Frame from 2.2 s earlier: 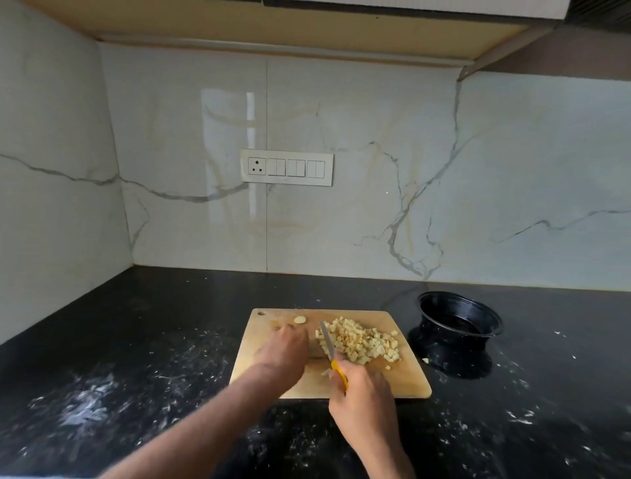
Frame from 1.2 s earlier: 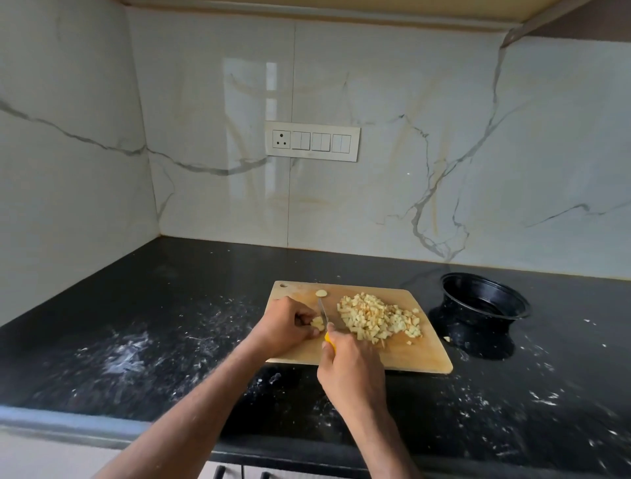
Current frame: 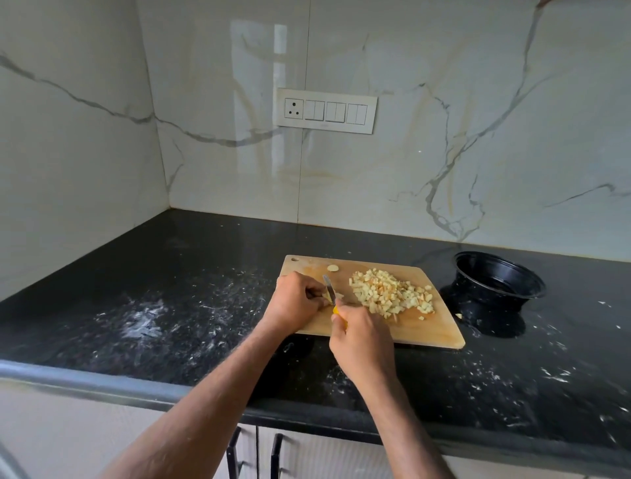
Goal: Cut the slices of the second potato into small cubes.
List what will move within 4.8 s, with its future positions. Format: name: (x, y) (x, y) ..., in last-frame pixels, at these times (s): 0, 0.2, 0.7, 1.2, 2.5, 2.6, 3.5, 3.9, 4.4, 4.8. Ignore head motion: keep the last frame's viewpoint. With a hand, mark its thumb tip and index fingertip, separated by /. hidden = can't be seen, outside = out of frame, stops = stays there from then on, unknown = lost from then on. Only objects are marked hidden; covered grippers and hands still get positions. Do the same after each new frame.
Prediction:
yellow-handled knife: (335, 305) (332, 312) (352, 329) (352, 310) (343, 306) (342, 307) (341, 311) (348, 321) (341, 314) (354, 331)
small round potato slice: (332, 268) (332, 268) (332, 268) (332, 268) (329, 301) (329, 301) (330, 299) (333, 300) (328, 300) (333, 298)
left hand: (322, 301)/(323, 295) (323, 300)/(324, 292) (329, 298)/(326, 285) (313, 268)/(320, 263) (327, 304)/(326, 301) (326, 302)/(326, 299) (325, 301)/(347, 289) (329, 300)/(348, 287) (327, 303)/(330, 273) (332, 300)/(334, 294)
right hand: (335, 310)/(334, 304) (333, 311)/(333, 304) (351, 335)/(350, 333) (352, 317)/(348, 305) (345, 311)/(342, 310) (345, 313)/(343, 316) (343, 311)/(346, 323) (350, 330)/(348, 334) (341, 320)/(339, 314) (354, 338)/(350, 319)

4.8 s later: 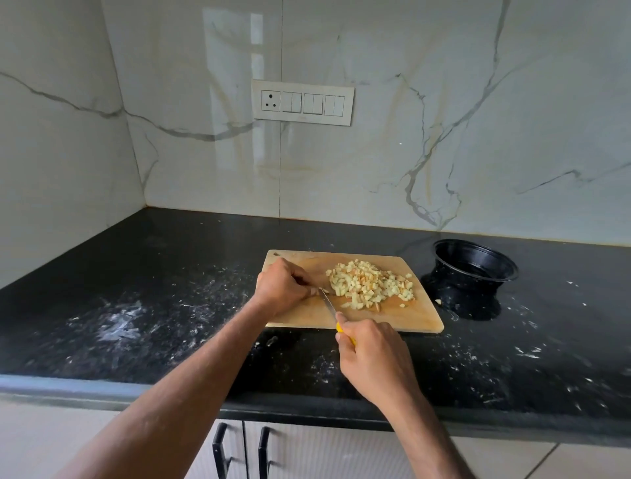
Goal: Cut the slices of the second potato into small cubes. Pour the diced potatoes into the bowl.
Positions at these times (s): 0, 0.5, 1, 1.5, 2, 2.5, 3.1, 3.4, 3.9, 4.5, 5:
yellow-handled knife: (337, 322) (328, 305) (333, 322) (341, 296) (344, 315) (246, 328) stops
black bowl: (473, 265) (473, 265) (473, 265) (473, 265) (473, 265) (473, 265) (470, 261) (467, 260) (474, 275) (492, 310) (495, 316)
left hand: (315, 292)/(317, 286) (318, 294)/(311, 291) (315, 287)/(313, 287) (338, 279)/(336, 292) (299, 256)/(296, 263) (276, 268)/(264, 271) (431, 262)/(415, 262) (432, 261)/(420, 260) (462, 289)/(453, 268) (433, 276)/(422, 262) (302, 265)/(270, 267)
right hand: (337, 328)/(333, 310) (327, 310)/(325, 298) (331, 332)/(330, 313) (339, 306)/(340, 285) (344, 323)/(337, 307) (240, 343)/(253, 329) (488, 263)/(511, 272) (501, 281)/(500, 281) (520, 289)/(524, 305) (549, 342)/(554, 334) (443, 298)/(440, 300)

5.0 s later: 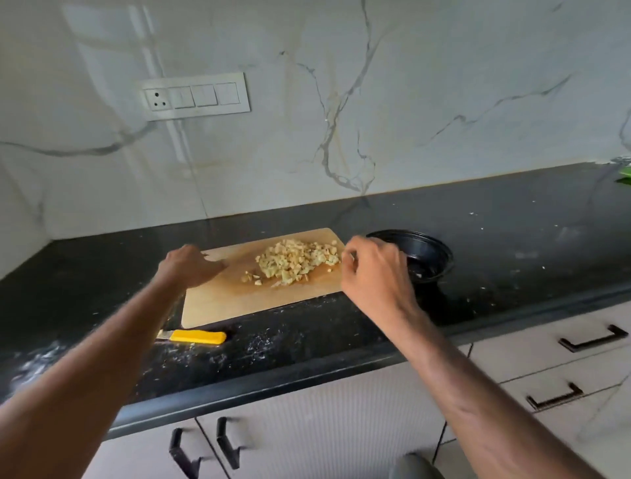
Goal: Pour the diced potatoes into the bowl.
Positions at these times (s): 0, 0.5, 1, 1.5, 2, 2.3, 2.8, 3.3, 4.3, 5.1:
wooden cutting board: (268, 275) (268, 273) (253, 267) (230, 221) (242, 227) (240, 237) (238, 239) (240, 237) stops
black bowl: (411, 257) (411, 257) (411, 257) (363, 258) (282, 281) stops
pile of diced potatoes: (294, 260) (294, 260) (282, 255) (254, 201) (275, 220) (272, 229) (270, 233) (269, 236) (264, 231) (264, 229)
left hand: (226, 258)/(197, 268) (197, 269)/(195, 278) (187, 263)/(186, 276) (150, 221)/(150, 235) (169, 205)/(171, 223) (162, 211)/(167, 227) (162, 208)/(167, 220) stops
right hand: (350, 253)/(349, 255) (328, 284)/(328, 295) (329, 272)/(331, 269) (339, 283)/(331, 274) (316, 219)/(304, 224) (322, 206)/(311, 198) (327, 234)/(295, 216) (330, 254)/(300, 246) (302, 251)/(295, 256) (271, 266)/(271, 265)

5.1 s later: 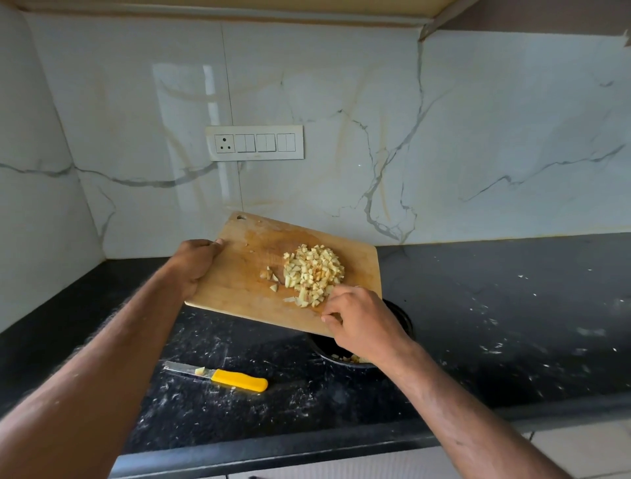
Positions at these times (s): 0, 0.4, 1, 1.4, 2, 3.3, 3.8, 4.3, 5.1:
left hand: (223, 242)/(224, 252) (221, 242)/(223, 254) (215, 242)/(217, 253) (212, 242)/(214, 251) (222, 236)/(224, 246) (224, 235)/(226, 247) (222, 232)/(221, 243) (223, 233)/(224, 245) (226, 227)/(229, 238)
right hand: (320, 315)/(319, 313) (363, 292)/(355, 296) (359, 336)/(356, 354) (376, 336)/(354, 343) (306, 249)/(311, 233) (334, 299)/(329, 290) (348, 289)/(338, 282) (350, 295)/(342, 285) (342, 323)/(344, 336)

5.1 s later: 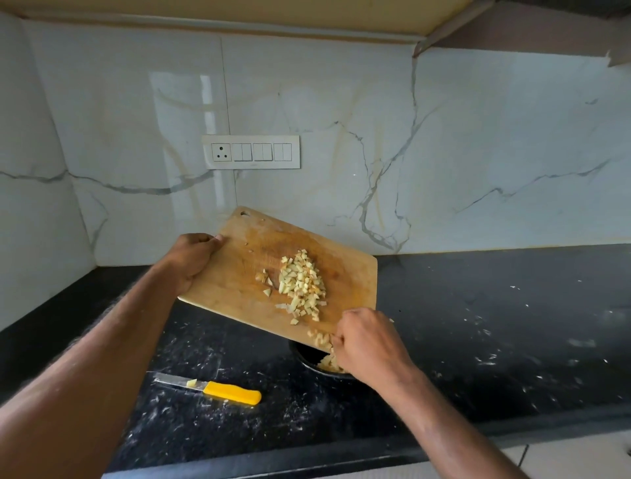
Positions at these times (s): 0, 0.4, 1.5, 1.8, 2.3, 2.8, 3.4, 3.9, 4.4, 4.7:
pile of diced potatoes: (303, 286) (302, 285) (289, 289) (293, 293) (294, 298) (283, 307) (321, 360) stops
right hand: (337, 334)/(340, 347) (347, 341)/(346, 365) (295, 269)/(294, 261) (308, 288)/(304, 278) (334, 328)/(340, 346) (256, 262)/(268, 249) (276, 285)/(275, 276) (322, 331)/(316, 327) (341, 330)/(332, 330) (334, 324)/(323, 321)

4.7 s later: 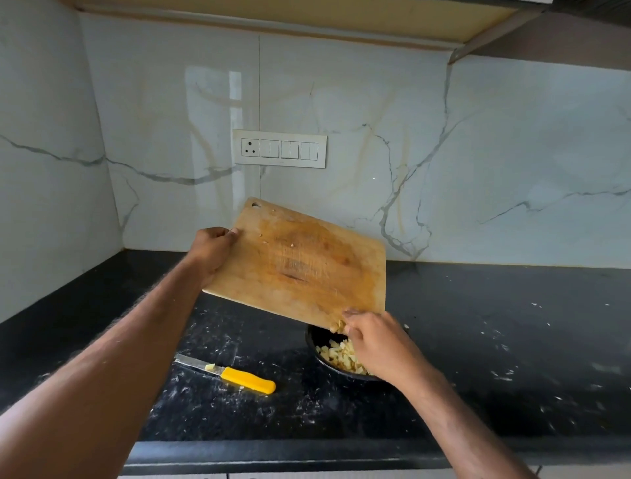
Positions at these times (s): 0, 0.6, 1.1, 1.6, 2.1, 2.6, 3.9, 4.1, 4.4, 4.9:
wooden cutting board: (302, 269) (304, 266) (301, 262) (295, 262) (295, 262) (292, 264) (305, 314) (309, 317) (309, 322) (314, 331)
black bowl: (352, 348) (352, 348) (352, 348) (352, 348) (352, 348) (352, 348) (466, 328) (446, 325) (434, 322) (435, 326)
pile of diced potatoes: (344, 357) (344, 357) (344, 357) (344, 357) (344, 357) (344, 357) (462, 337) (442, 333) (428, 331) (429, 335)
left hand: (239, 228)/(240, 239) (238, 229)/(243, 242) (236, 224)/(240, 240) (227, 234)/(232, 249) (223, 231)/(229, 246) (220, 238)/(223, 250) (238, 290)/(237, 302) (239, 294)/(238, 306) (236, 291)/(227, 306) (201, 301)/(193, 323)
right hand: (351, 324)/(339, 320) (319, 285)/(306, 271) (269, 248)/(266, 225) (382, 320)/(371, 323) (388, 330)/(360, 307) (367, 330)/(373, 345) (517, 348)/(506, 349) (491, 339)/(483, 340) (466, 316)/(481, 315) (255, 369)/(263, 364)

